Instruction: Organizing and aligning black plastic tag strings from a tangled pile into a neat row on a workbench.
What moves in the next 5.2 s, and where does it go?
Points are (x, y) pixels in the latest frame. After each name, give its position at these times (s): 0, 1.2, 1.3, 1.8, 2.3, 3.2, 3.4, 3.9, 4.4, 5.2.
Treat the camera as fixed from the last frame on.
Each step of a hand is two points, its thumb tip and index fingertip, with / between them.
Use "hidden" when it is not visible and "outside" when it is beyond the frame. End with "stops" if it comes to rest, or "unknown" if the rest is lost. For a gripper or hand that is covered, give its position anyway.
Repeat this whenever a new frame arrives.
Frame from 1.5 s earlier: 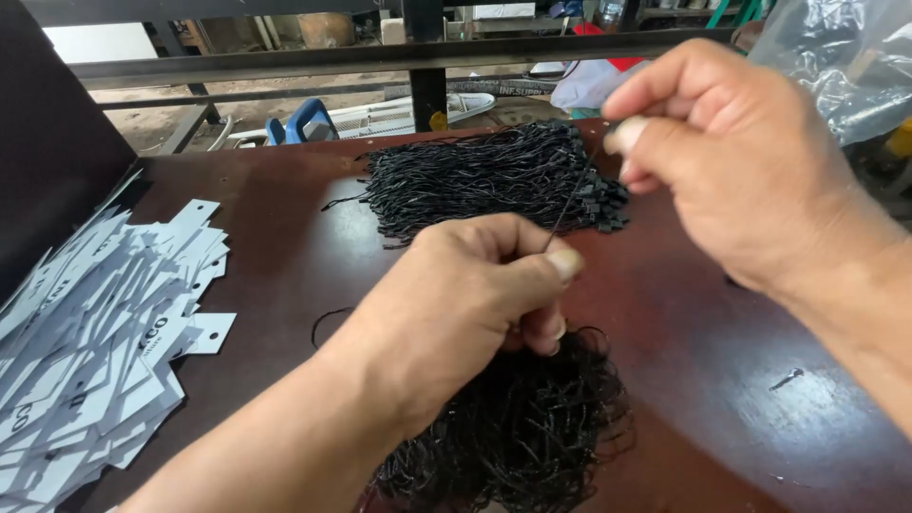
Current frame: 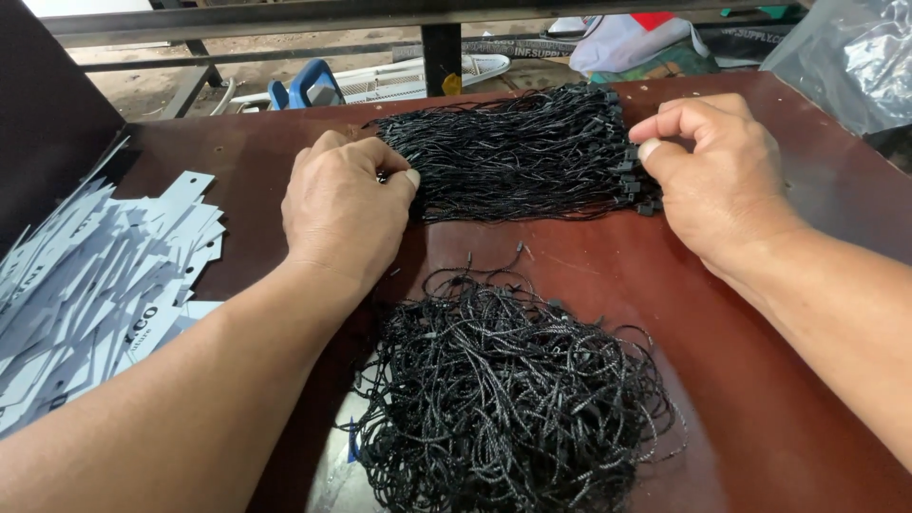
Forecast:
tangled pile of black tag strings: (506, 399) (516, 386) (523, 391) (529, 389) (540, 387) (559, 435) (559, 435) (559, 435) (559, 435) (544, 407)
black tag string: hidden hidden hidden hidden (646, 316) (572, 233) (576, 254) (596, 246) (589, 240) (595, 231)
left hand: (408, 173)/(411, 180) (488, 215)/(500, 212) (441, 275)/(473, 252) (438, 276)/(465, 258) (462, 243)/(481, 241) (582, 255)/(552, 255) (567, 270)/(554, 251) (630, 284)/(619, 257) (509, 211)/(501, 236) (503, 271)/(498, 299)
right hand: (656, 147)/(634, 142) (618, 339)/(584, 290) (624, 338)/(615, 335) (619, 317)/(588, 318) (660, 336)/(648, 319) (592, 236)/(559, 217) (566, 266)/(545, 242) (605, 227)/(610, 222) (656, 256)/(658, 263) (717, 220)/(709, 226)

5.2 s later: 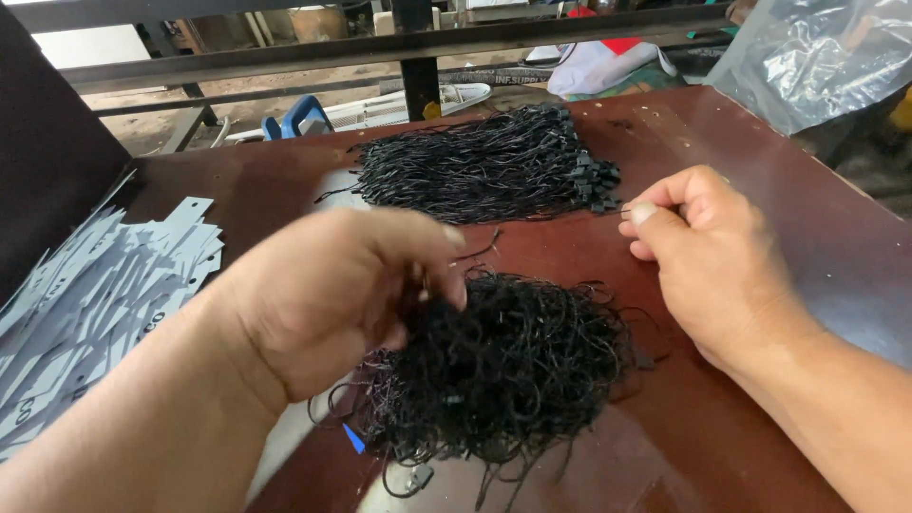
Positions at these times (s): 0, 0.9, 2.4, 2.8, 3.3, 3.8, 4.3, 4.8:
tangled pile of black tag strings: (492, 363) (478, 354) (472, 361) stops
black tag string: (534, 222) (520, 209) (492, 173) (487, 164) (487, 165) hidden hidden hidden
black tag string: hidden hidden hidden hidden hidden hidden (464, 267) (538, 198)
left hand: (452, 253)/(448, 276) (411, 193)/(409, 244) (376, 185)/(360, 204) (388, 168)/(379, 177) (388, 177)/(383, 188) (348, 145)/(362, 161) (420, 255)/(428, 275) (499, 247)/(496, 276)
right hand: (644, 211)/(638, 217) (650, 206)/(649, 209) (617, 160)/(617, 160) (599, 146)/(591, 149) (594, 148)/(585, 150) (601, 174)/(581, 166) (489, 271)/(484, 275) (590, 152)/(578, 144)

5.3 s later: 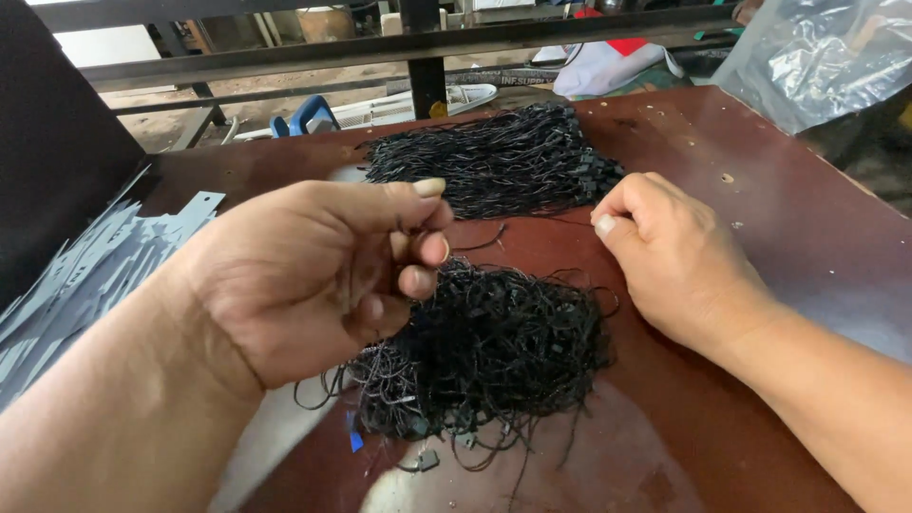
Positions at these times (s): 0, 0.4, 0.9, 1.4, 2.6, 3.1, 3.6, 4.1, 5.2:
tangled pile of black tag strings: (477, 349) (477, 349) (477, 349) (477, 349) (477, 349) (477, 349) (477, 349) (475, 335) (464, 324)
black tag string: (520, 217) (507, 231) (490, 160) (489, 160) hidden hidden hidden hidden hidden
left hand: (440, 196)/(435, 220) (385, 263)/(383, 280) (367, 177)/(382, 184) (377, 177)/(386, 172) unknown
right hand: (611, 216)/(610, 234) (647, 200)/(635, 207) (616, 145)/(610, 156) (606, 141)/(594, 150) (647, 110)/(640, 123) (638, 142)/(628, 142) (581, 259)/(570, 255) (602, 326)/(610, 330) (635, 270)/(613, 250)

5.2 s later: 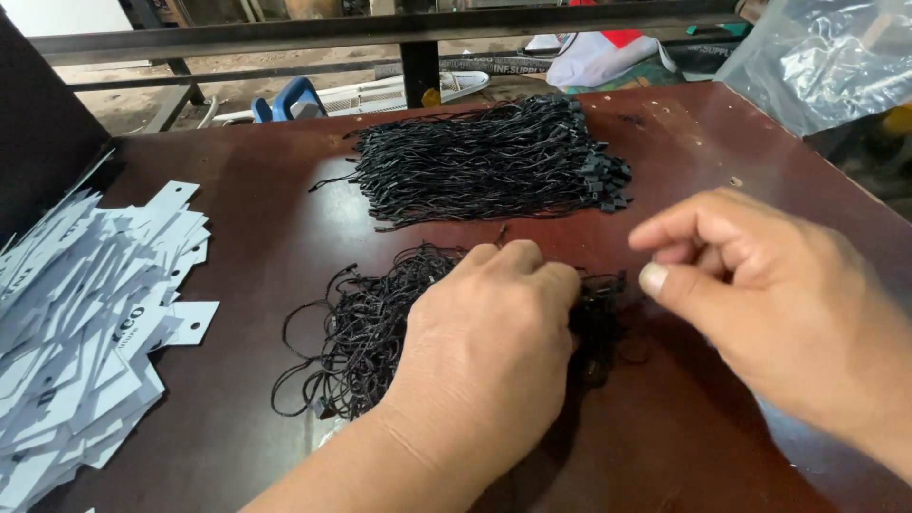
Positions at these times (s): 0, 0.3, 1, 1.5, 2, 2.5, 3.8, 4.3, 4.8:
black tag string: hidden hidden (576, 264) (604, 250) (628, 228) (668, 186) (609, 278) stops
left hand: (555, 326)/(545, 322) (563, 282)/(538, 303) (557, 270)/(542, 303) (541, 272)/(541, 295) (679, 250)/(625, 185) (559, 275)/(553, 298) (526, 309)/(506, 323) (525, 305)/(503, 323) (526, 301)/(506, 321)
right hand: (650, 284)/(626, 260) (616, 307)/(602, 276) (594, 256)/(585, 266) (649, 232)/(625, 227) (667, 183)/(657, 169) (772, 118)/(775, 111) (675, 218)/(664, 231) (678, 219)/(661, 234) (671, 221)/(656, 235)

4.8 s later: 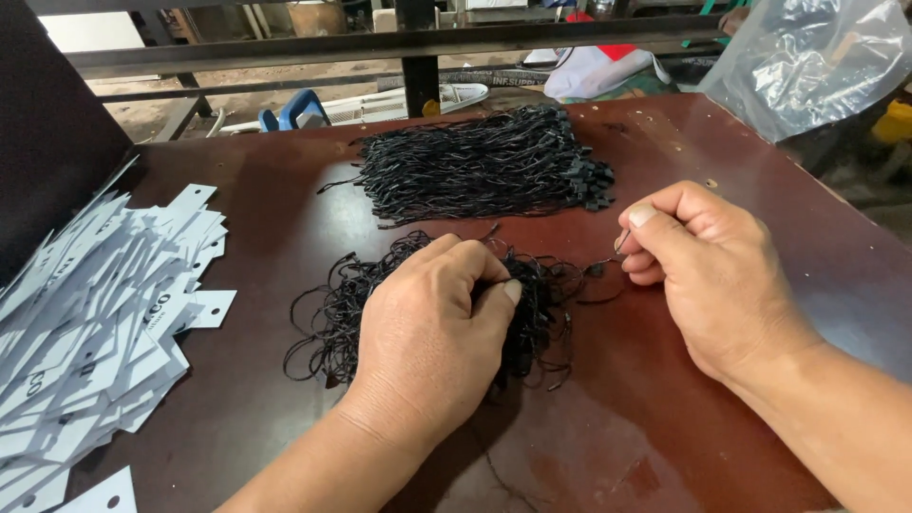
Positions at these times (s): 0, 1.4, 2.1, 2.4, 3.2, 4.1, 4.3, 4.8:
black tag string: (587, 266) (589, 177) (548, 214) (555, 196) (551, 184) (468, 172) (477, 157) (479, 164)
left hand: (508, 288)/(491, 306) (520, 183)/(503, 200) (445, 225)/(449, 236) (464, 176)/(457, 178) (460, 156)/(478, 175) (342, 177)/(348, 199) (361, 166)/(364, 186) (376, 183)/(380, 192)
right hand: (638, 219)/(625, 231) (662, 190)/(652, 191) (648, 204)/(641, 206) (642, 212)/(625, 201) (649, 208)/(632, 202) (601, 159)/(599, 160) (595, 139)/(589, 140) (585, 146)/(577, 145)

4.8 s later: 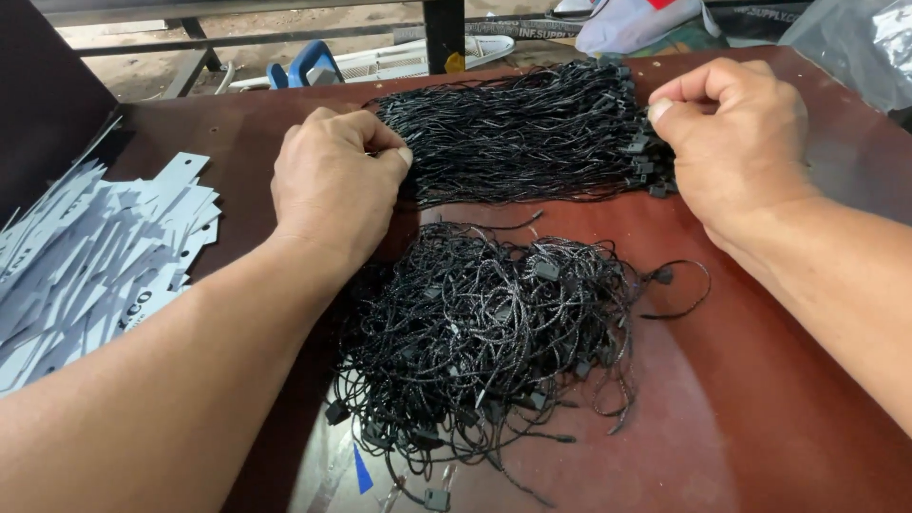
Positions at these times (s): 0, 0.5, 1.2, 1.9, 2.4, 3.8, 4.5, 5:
tangled pile of black tag strings: (482, 342) (482, 342) (497, 335) (505, 364) (477, 342) stops
black tag string: hidden hidden (633, 245) (658, 216) (659, 185) (541, 172) (540, 128) (533, 128)
left hand: (402, 154)/(407, 165) (400, 140)/(425, 143) (527, 245)/(518, 263) (673, 252)/(621, 148) (528, 269)/(544, 266) (396, 148)/(390, 193) (403, 137)/(391, 155) (401, 144)/(408, 155)
right hand: (666, 110)/(656, 109) (673, 203)/(654, 187) (684, 234)/(676, 227) (636, 177)/(641, 186) (776, 67)/(777, 59) (694, 187)/(682, 183) (687, 111)/(698, 122) (670, 104)/(666, 101)

